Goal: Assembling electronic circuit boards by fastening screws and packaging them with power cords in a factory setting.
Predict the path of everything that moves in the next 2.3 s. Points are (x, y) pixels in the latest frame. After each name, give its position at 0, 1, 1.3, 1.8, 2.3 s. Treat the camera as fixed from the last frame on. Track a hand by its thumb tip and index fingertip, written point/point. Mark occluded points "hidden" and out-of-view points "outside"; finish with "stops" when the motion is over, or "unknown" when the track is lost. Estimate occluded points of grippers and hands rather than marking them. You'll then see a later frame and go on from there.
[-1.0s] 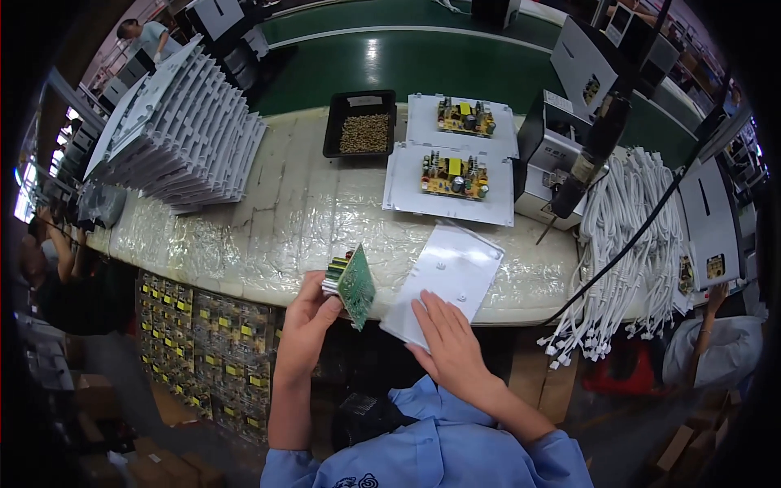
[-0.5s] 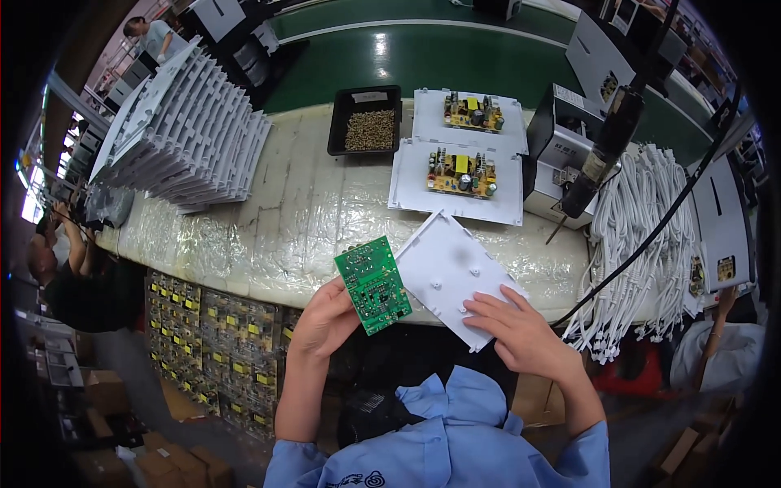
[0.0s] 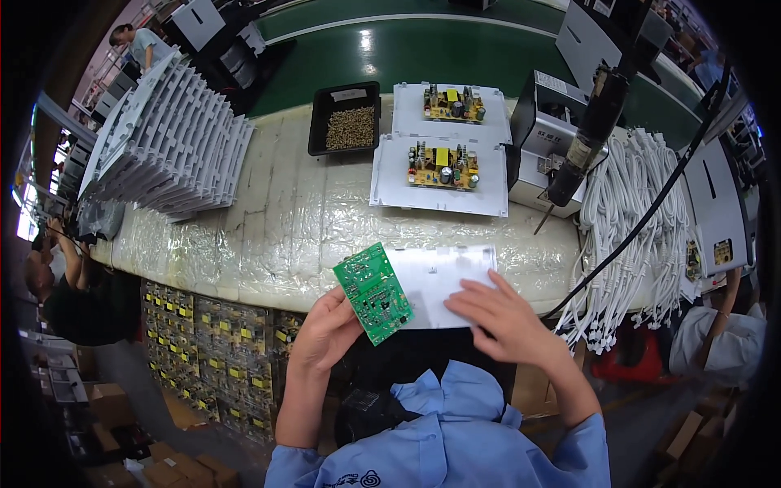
green and yellow circuit board: (373, 293) (441, 270) (443, 263) (450, 260) (457, 259)
white plastic mounting plate: (437, 288) (435, 274) (439, 267) (451, 262) (451, 262)
black electric screwdriver: (587, 138) (587, 138) (587, 138) (587, 138) (661, 155)
left hand: (351, 300)/(370, 277) (427, 301)/(416, 252) (425, 291)/(423, 242) (430, 286)/(428, 236) (438, 288)/(437, 235)
right hand: (479, 328)/(451, 302) (466, 248)/(464, 236) (478, 260)/(478, 241) (605, 158)/(637, 132) (649, 114)/(650, 113)

